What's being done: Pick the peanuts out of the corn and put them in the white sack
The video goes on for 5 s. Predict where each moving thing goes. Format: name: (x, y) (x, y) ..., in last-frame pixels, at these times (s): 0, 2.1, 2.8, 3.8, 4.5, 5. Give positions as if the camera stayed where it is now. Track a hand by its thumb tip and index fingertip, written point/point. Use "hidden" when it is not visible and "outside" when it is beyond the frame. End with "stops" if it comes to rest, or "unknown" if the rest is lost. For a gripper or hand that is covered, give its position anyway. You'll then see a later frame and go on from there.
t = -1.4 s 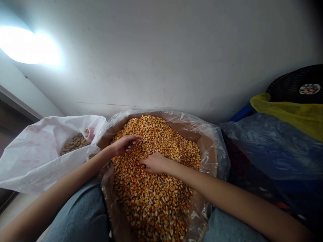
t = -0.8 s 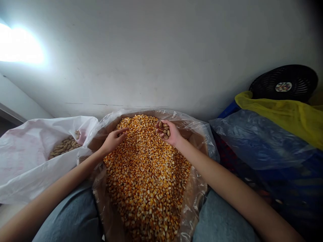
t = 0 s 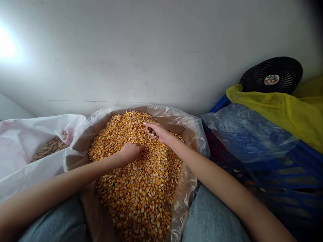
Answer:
handful of peanuts: (151, 132) hidden hidden (144, 125) (153, 119) hidden
yellow corn kernels: (135, 173) (138, 169) (137, 166) stops
left hand: (143, 152)/(142, 151) (125, 161)/(128, 160) (120, 128)/(119, 128) (102, 118)/(102, 118) (54, 126)/(52, 122) outside

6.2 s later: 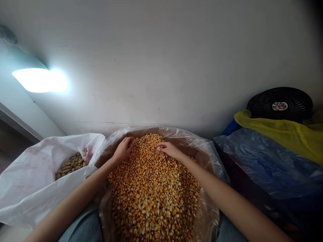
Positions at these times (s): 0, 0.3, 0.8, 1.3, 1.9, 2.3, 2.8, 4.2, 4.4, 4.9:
handful of peanuts: hidden hidden hidden hidden (162, 168) (162, 164) (161, 159) hidden (156, 140) hidden
left hand: (134, 143)/(135, 140) (126, 141)/(130, 139) (130, 142)/(131, 139) (133, 145)/(132, 141) (124, 136)/(124, 138) (122, 134)/(124, 139) (127, 142)/(129, 140) (123, 138)/(125, 142) (119, 137)/(121, 142) (121, 137)/(121, 141)
right hand: (157, 150)/(155, 149) (163, 151)/(162, 150) (167, 161)/(162, 159) (165, 171)/(162, 167) (167, 175)/(162, 172) (161, 165)/(157, 166) (161, 159)/(158, 160) (146, 143)/(144, 141) (155, 134)/(154, 138) (152, 143)/(151, 141)

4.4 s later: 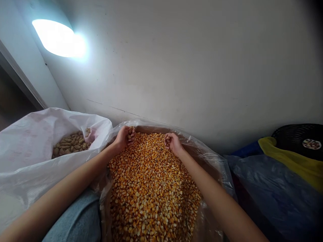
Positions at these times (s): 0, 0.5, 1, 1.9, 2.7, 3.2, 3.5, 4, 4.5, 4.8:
handful of peanuts: (168, 141) hidden hidden hidden (177, 139) hidden hidden hidden hidden (185, 161)
handful of peanuts: (130, 134) (130, 136) (131, 137) (131, 138) (131, 139) (131, 140) (130, 141) (130, 140) (130, 141) hidden
left hand: (132, 128)/(133, 133) (133, 128)/(133, 132) (136, 129)/(136, 132) (137, 131)/(139, 132) (137, 131)/(139, 132) (137, 132)/(139, 133) (137, 133)/(139, 133) (138, 133)/(139, 133) (138, 134)/(139, 134) (139, 136)/(141, 135)
right hand: (168, 135)/(166, 139) (161, 142)/(160, 139) (167, 139)/(165, 136) (157, 145)/(158, 144) (176, 130)/(173, 137) (166, 142)/(164, 143) (165, 143)/(164, 143) (162, 142)/(162, 141) (162, 145)/(162, 144) (177, 151)/(175, 148)

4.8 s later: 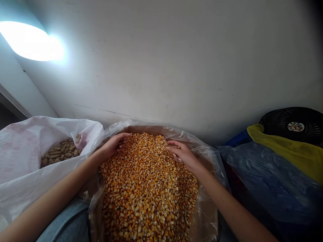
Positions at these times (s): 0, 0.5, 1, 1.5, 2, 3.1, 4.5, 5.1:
handful of peanuts: (176, 157) (189, 165) (193, 166) (193, 167) (138, 139) hidden hidden hidden
yellow corn kernels: (146, 186) (146, 186) (146, 186) (146, 186) (146, 186) (146, 186) (146, 197) (147, 196)
left hand: (128, 137)/(131, 135) (149, 151)/(148, 151) (167, 160)/(165, 159) (125, 132)/(121, 145) (22, 152)/(23, 142) (121, 154)/(122, 144) unknown
right hand: (168, 147)/(166, 145) (188, 152)/(187, 158) (190, 152)/(190, 159) (189, 152)/(192, 162) (137, 126)/(132, 132) outside/(163, 239) (155, 158)/(158, 171) (154, 166)/(158, 171)

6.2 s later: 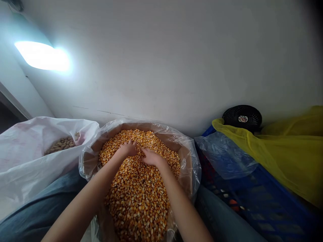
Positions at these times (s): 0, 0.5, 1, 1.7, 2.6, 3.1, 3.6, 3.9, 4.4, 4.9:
yellow corn kernels: (138, 178) (140, 183) (139, 183) (140, 180) (140, 181) (141, 177) (140, 179) (140, 178) (139, 183) (142, 186)
left hand: (139, 150)/(139, 142) (142, 169)/(144, 161) (144, 168)/(146, 165) (144, 174)/(143, 177) (140, 176)/(140, 177) (139, 207)/(137, 208) (146, 231)/(144, 225) (146, 211)/(143, 207) (143, 154)/(143, 148) (138, 134)/(139, 128)
right hand: (140, 157)/(140, 151) (149, 176)/(149, 175) (148, 174)/(145, 168) (145, 177)/(146, 177) (145, 176)/(143, 177) (146, 208)/(142, 199) (145, 224)/(141, 216) (146, 199)/(141, 196) (145, 149)/(145, 146) (155, 132)/(153, 130)

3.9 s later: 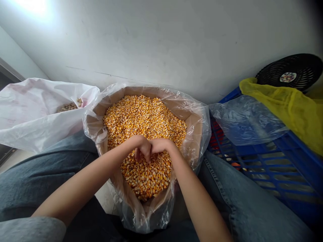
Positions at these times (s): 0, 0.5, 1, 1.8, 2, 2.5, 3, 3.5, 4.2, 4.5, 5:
left hand: (150, 165)/(147, 163) (147, 120)/(147, 114) (142, 99)/(143, 92) (141, 97)/(144, 98) (141, 97)/(144, 97) (145, 103)/(146, 107) (146, 129)/(148, 127) (131, 167)/(146, 158) (136, 168)/(137, 172) (137, 182)/(138, 184) (142, 116)/(144, 120)
right hand: (150, 157)/(145, 155) (149, 115)/(150, 112) (162, 97)/(159, 95) (173, 104)/(168, 103) (165, 102)/(161, 102) (150, 106)/(147, 107) (146, 135)/(143, 135) (165, 185)/(149, 166) (156, 158)/(154, 159) (164, 138)/(160, 138) (163, 133)/(162, 137)

